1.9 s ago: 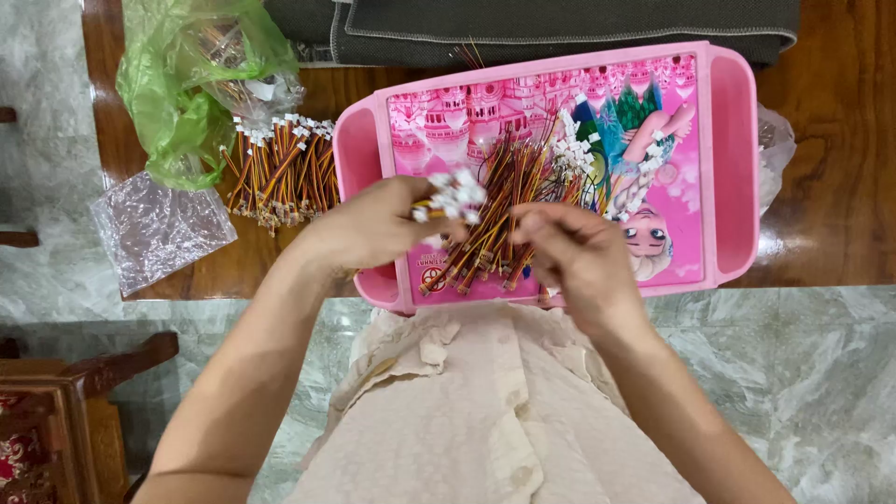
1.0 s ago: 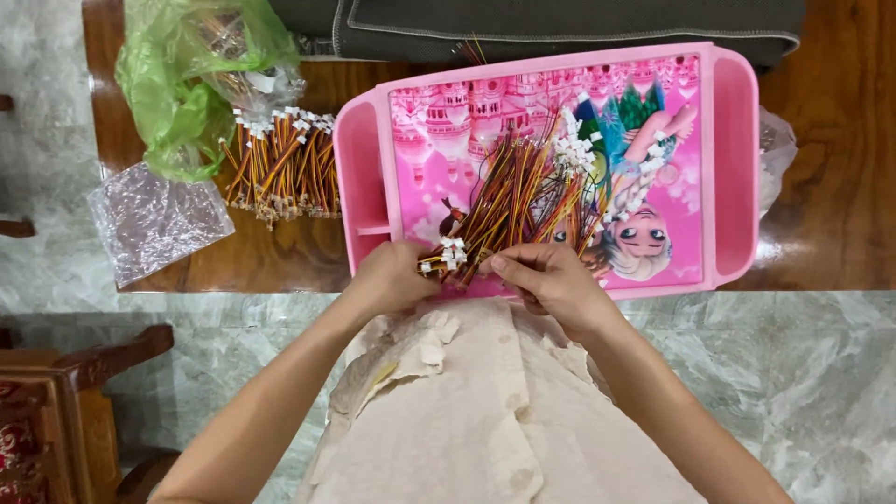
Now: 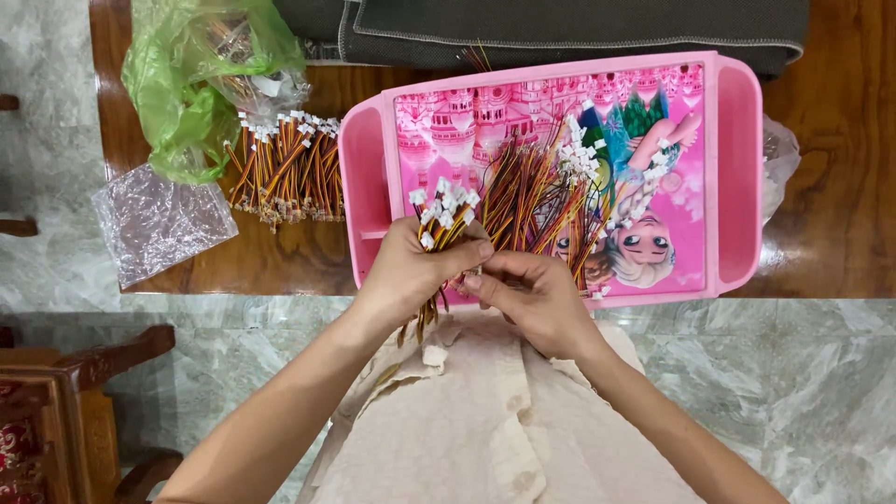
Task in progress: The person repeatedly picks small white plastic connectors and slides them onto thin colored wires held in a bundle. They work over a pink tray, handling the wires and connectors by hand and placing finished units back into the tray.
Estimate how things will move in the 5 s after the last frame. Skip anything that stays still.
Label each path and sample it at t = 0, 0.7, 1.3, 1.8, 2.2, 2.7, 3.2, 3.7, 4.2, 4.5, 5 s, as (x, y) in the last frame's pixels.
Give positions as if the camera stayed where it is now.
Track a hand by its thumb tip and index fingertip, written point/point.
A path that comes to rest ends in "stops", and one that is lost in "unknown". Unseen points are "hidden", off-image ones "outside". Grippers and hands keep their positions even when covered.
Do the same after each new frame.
bundle of colored wires with white connectors: (434, 249) (443, 239) (449, 240) (418, 187) (460, 230) (456, 226) (440, 222) (452, 242) (461, 249) (458, 248) (468, 247)
red-yellow-black wire harness: (476, 231) (509, 174) (509, 174) (477, 231) (473, 282) (466, 277) (444, 271) (440, 290) (449, 300) (442, 297) (440, 295)
small white plastic connector: hidden hidden hidden hidden hidden hidden hidden (537, 246) (534, 263) stops
left hand: (492, 252)/(484, 232) (501, 251)/(487, 255) (513, 242)/(499, 244) (483, 153)/(476, 161) (523, 248)/(519, 241) (521, 235)/(519, 228) (503, 231)/(495, 229) (523, 269)/(511, 258) (529, 285)/(517, 271) stops
right hand: (463, 277)/(462, 275) (499, 264)/(485, 276) (504, 261)/(494, 278) (496, 302)/(483, 294) (538, 217)/(529, 210) (544, 211)/(525, 216) (549, 252)/(526, 194) (550, 229)/(519, 227) (542, 242)/(534, 246) (534, 259)/(525, 244) (537, 268)/(528, 249)

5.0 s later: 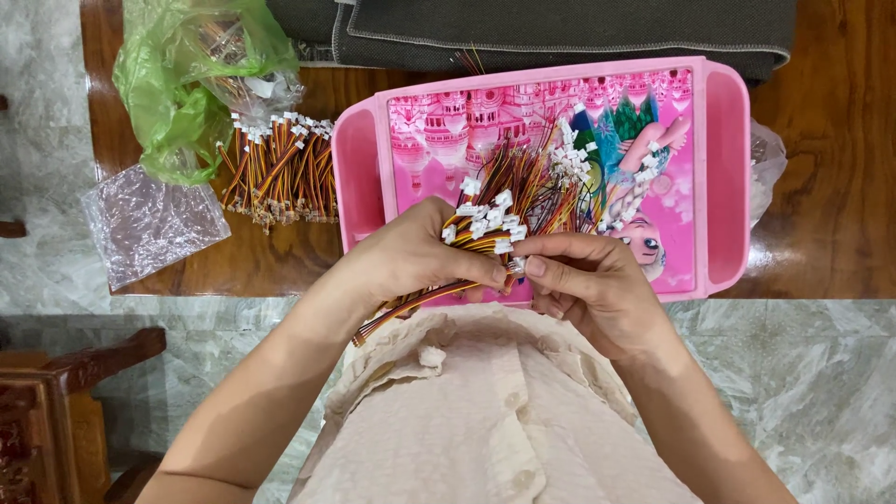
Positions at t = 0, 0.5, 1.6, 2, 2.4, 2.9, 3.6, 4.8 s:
bundle of colored wires with white connectors: (459, 246) (471, 241) (468, 237) (458, 236) (461, 252) (440, 244) (462, 235) (428, 238)
red-yellow-black wire harness: (431, 294) (426, 297) hidden hidden hidden (513, 238) hidden hidden
left hand: (516, 281)/(503, 268) (505, 279)/(488, 272) (490, 267)/(482, 258) (497, 259)/(493, 260) (474, 263)/(489, 238) (466, 253)/(460, 220) (487, 258)/(471, 233) (451, 263)/(445, 241)
right hand: (528, 267)/(519, 248) (517, 267)/(517, 252) (510, 259)/(507, 247) (517, 252)/(514, 240) (525, 244)/(519, 231) (539, 232)/(540, 216) (526, 237)/(525, 222) (489, 270)/(477, 250)

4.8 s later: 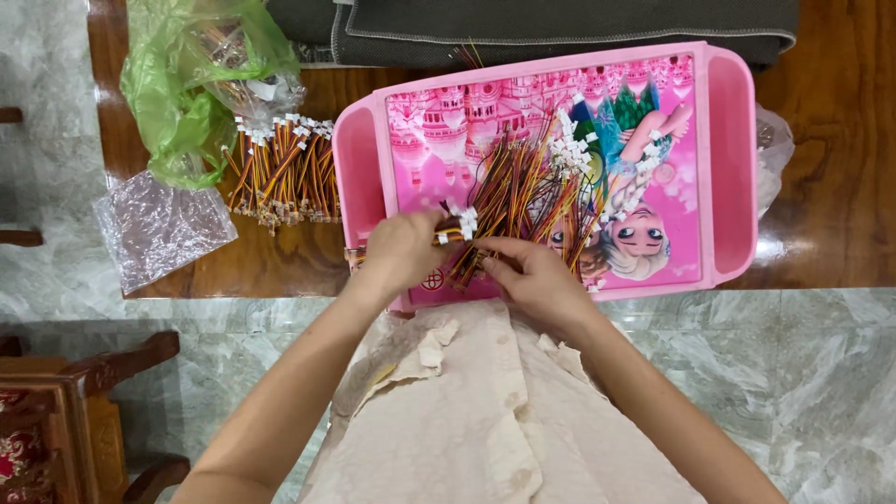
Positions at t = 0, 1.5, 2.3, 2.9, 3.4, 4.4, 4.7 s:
bundle of colored wires with white connectors: (427, 235) (425, 205) (445, 226) (435, 240) (440, 233) (447, 238) (447, 240)
red-yellow-black wire harness: (483, 235) (452, 262) (460, 270) (446, 276) (457, 277) (437, 280) (430, 282)
small white plastic connector: hidden hidden hidden hidden (522, 214) (517, 246) (513, 251)
left hand: (451, 259)/(444, 237) (496, 194)/(486, 199) (516, 238)/(508, 239) (503, 244)/(486, 245) (504, 235)/(487, 238) (505, 262)/(493, 254) (501, 270)/(489, 258)
right hand: (487, 265)/(475, 245) (522, 236)/(505, 228) (537, 204)/(523, 225) (535, 244)/(516, 182) (526, 222)/(513, 212) (528, 253)/(516, 230) (527, 255)/(514, 237)

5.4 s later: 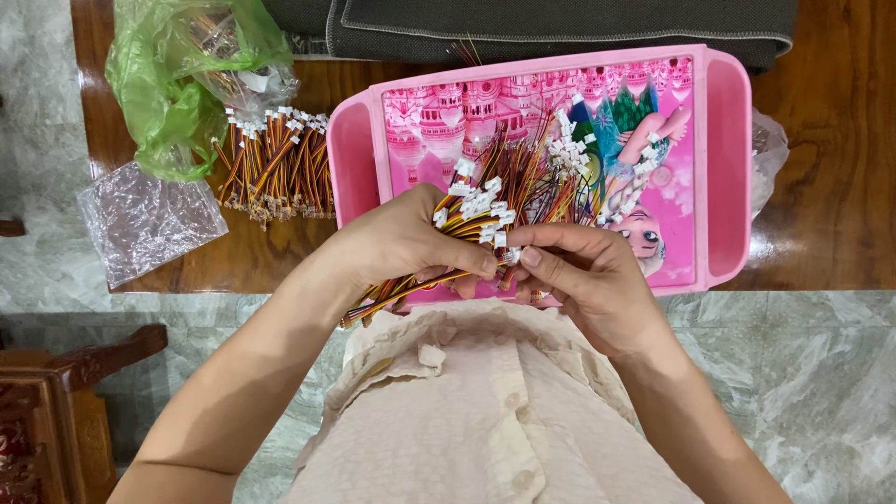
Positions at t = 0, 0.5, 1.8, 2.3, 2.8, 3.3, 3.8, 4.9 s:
bundle of colored wires with white connectors: (448, 241) (449, 240) (453, 236) (458, 236) (463, 234) (452, 233) (422, 239) (422, 252)
left hand: (494, 277)/(485, 265) (496, 273)/(478, 265) (497, 270)/(482, 262) (491, 274)/(477, 267) (493, 264)/(484, 268) (480, 257)/(474, 261) (442, 264)/(432, 246) (489, 249)/(471, 248)
right hand: (527, 257)/(513, 240) (525, 257)/(513, 241) (522, 261)/(511, 247) (517, 262)/(506, 249) (514, 257)/(508, 247) (502, 252)/(496, 244) (491, 244)/(481, 237) (475, 287)/(472, 297)

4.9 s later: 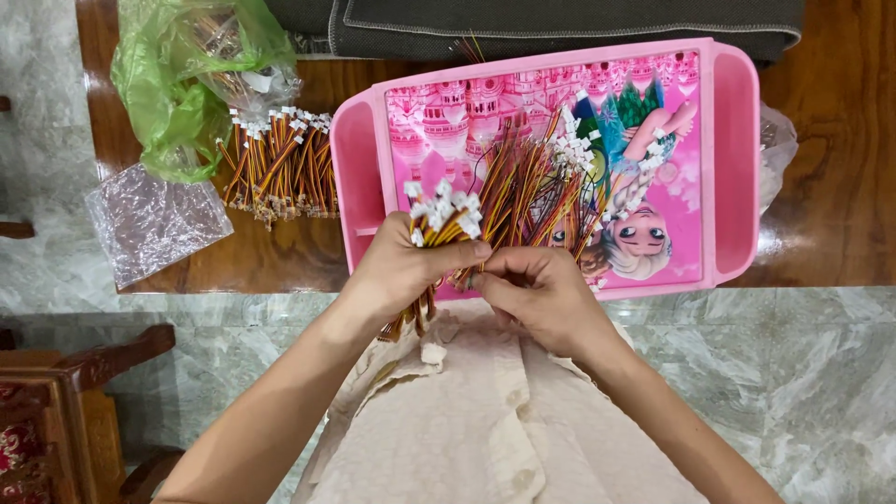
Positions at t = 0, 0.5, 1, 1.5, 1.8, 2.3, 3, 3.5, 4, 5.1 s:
bundle of colored wires with white connectors: (427, 252) (431, 212) (457, 236) (463, 213) (469, 203) (450, 196) (456, 236) (456, 234) (460, 239) (473, 235)
red-yellow-black wire harness: (490, 217) (463, 262) (476, 291) (466, 263) (473, 255) (445, 246) (443, 276) (436, 280) (431, 286) (423, 290)
small white plastic connector: hidden hidden hidden hidden hidden (544, 200) (533, 235) (530, 237) (530, 249) (518, 261)
left hand: (494, 249)/(476, 248) (502, 194)/(478, 201) (528, 248)/(507, 252) (537, 211)/(520, 238) (536, 211)/(528, 225) (517, 211)/(513, 199) (516, 262)/(512, 255) (518, 257)/(510, 252) (516, 267)/(509, 259) (510, 277)/(492, 275)
right hand: (481, 287)/(477, 297) (498, 284)/(484, 284) (545, 213)/(527, 239) (564, 183)/(543, 196) (568, 168)/(545, 174) (560, 210)/(540, 185) (548, 232)/(537, 223) (545, 233)/(532, 223) (542, 253)/(532, 235) (524, 264)/(523, 251)

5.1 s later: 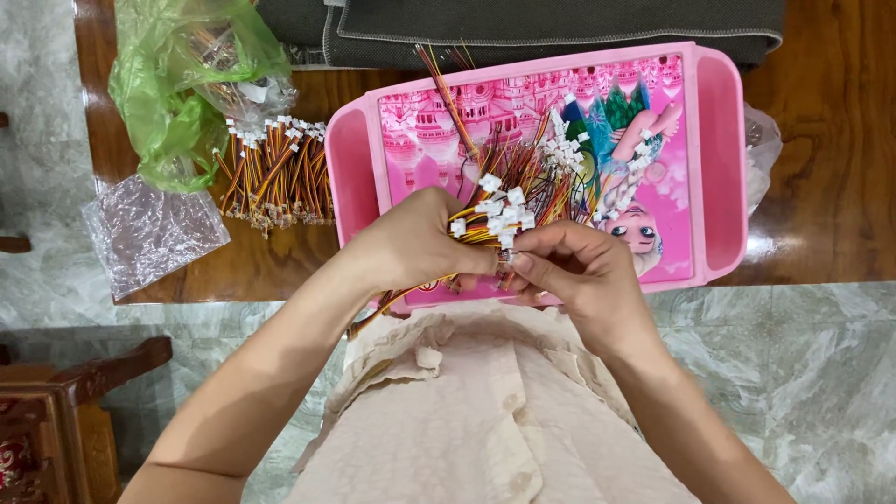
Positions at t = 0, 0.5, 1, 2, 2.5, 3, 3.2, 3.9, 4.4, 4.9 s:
bundle of colored wires with white connectors: (465, 232) (462, 243) (452, 233) (414, 238) (407, 183) (424, 131) (409, 140) (381, 173) (393, 192) (475, 207)
red-yellow-black wire harness: (448, 102) (448, 102) (448, 102) (448, 102) (448, 102) (468, 91) (444, 94) (438, 115) (454, 131) (542, 129)
left hand: (502, 273)/(484, 271) (483, 276)/(473, 273) (484, 259)/(481, 262) (466, 234)/(471, 249) (453, 182)/(441, 190) (453, 148)/(430, 144) (447, 145)/(429, 147) (430, 155)/(412, 156) (442, 179)/(426, 177) (523, 199)/(505, 198)
right hand: (516, 260)/(514, 247) (510, 270)/(508, 261) (508, 250)/(507, 240) (600, 189)/(616, 140) (589, 207)/(598, 185) (594, 205)/(611, 206) (595, 199)/(613, 204) (593, 180)/(611, 191) (632, 136)/(653, 171) (526, 218)/(514, 230)

